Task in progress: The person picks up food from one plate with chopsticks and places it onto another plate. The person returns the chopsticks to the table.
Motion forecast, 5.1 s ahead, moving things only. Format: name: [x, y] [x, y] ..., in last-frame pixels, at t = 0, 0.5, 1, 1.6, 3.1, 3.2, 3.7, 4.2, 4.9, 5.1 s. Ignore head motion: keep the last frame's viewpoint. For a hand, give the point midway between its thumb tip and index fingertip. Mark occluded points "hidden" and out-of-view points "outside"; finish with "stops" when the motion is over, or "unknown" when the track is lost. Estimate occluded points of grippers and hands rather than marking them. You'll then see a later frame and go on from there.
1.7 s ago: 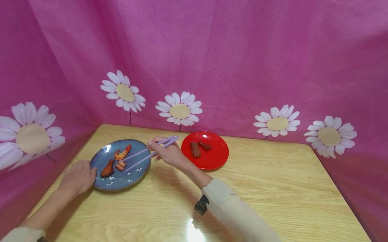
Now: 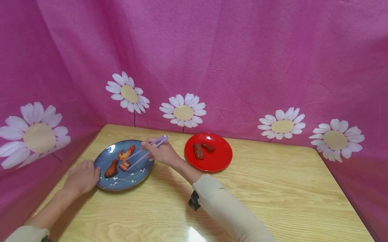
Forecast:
pair of purple chopsticks: [147, 151] [149, 151] [147, 151] [146, 149] [169, 141] [173, 141] [187, 136] [204, 137] [225, 140] [230, 141]
striped pork belly piece: [124, 166] [125, 167] [127, 168] [127, 167] [141, 154] [143, 152] [156, 145] [173, 143] [196, 146] [199, 147]
right hand: [146, 145] [148, 145] [148, 144] [147, 142] [174, 132] [177, 131] [192, 128] [208, 128] [229, 132] [233, 133]

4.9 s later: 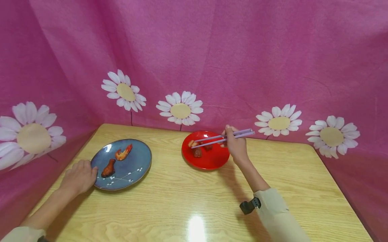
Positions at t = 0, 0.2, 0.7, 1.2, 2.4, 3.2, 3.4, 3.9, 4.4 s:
pair of purple chopsticks: [222, 138] [227, 139] [236, 141] [237, 143] [237, 147] [228, 142] [222, 141] [206, 137] [191, 135]
striped pork belly piece: [193, 144] [197, 145] [203, 146] [206, 149] [207, 153] stops
right hand: [226, 130] [230, 131] [237, 133] [238, 135] [238, 139] [229, 135] [222, 133] [206, 130] [191, 129]

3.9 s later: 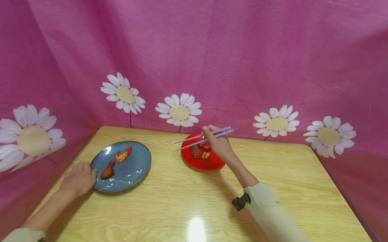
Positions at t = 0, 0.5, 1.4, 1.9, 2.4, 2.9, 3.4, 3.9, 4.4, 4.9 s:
pair of purple chopsticks: [204, 138] [190, 136] [168, 141] [155, 145] [148, 146] [146, 146] [142, 145] [138, 145] [139, 145] [144, 144]
orange shrimp: [123, 155] [123, 155] [123, 155] [123, 155] [123, 155] [123, 155] [123, 155] [123, 156] [127, 158] [131, 160]
right hand: [204, 131] [190, 130] [167, 135] [153, 140] [147, 143] [144, 142] [140, 141] [137, 142] [141, 142] [144, 138]

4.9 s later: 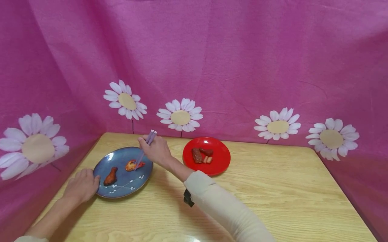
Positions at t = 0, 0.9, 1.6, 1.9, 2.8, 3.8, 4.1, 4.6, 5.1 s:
pair of purple chopsticks: [145, 149] [144, 147] [159, 140] [168, 138] [194, 135] [214, 135] [220, 137] [229, 137] [232, 138]
orange shrimp: [133, 165] [129, 164] [136, 154] [142, 151] [168, 144] [189, 143] [196, 144] [205, 143] [209, 144]
right hand: [145, 143] [145, 139] [161, 131] [170, 130] [195, 127] [215, 128] [221, 129] [229, 130] [231, 131]

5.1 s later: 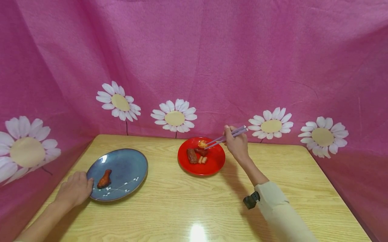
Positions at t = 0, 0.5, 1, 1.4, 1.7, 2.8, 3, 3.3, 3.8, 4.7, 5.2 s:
pair of purple chopsticks: [226, 138] [228, 138] [228, 138] [229, 139] [229, 138] [185, 143] [178, 144] [170, 147] [154, 153] [136, 159] [132, 161]
right hand: [226, 130] [227, 131] [227, 132] [228, 132] [227, 131] [185, 136] [178, 138] [169, 140] [155, 146] [137, 154] [132, 156]

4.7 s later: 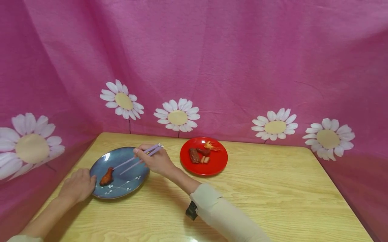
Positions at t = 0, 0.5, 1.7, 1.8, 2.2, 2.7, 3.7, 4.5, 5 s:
pair of purple chopsticks: [139, 158] [134, 160] [129, 161] [129, 161] [134, 158] [139, 153] [140, 160] [146, 158] [153, 156]
brown chicken drumstick: [107, 177] [107, 177] [107, 179] [108, 178] [111, 177] [115, 174] [119, 169] [117, 172] [122, 167]
right hand: [140, 153] [135, 155] [129, 155] [129, 155] [134, 152] [140, 147] [142, 153] [150, 149] [158, 146]

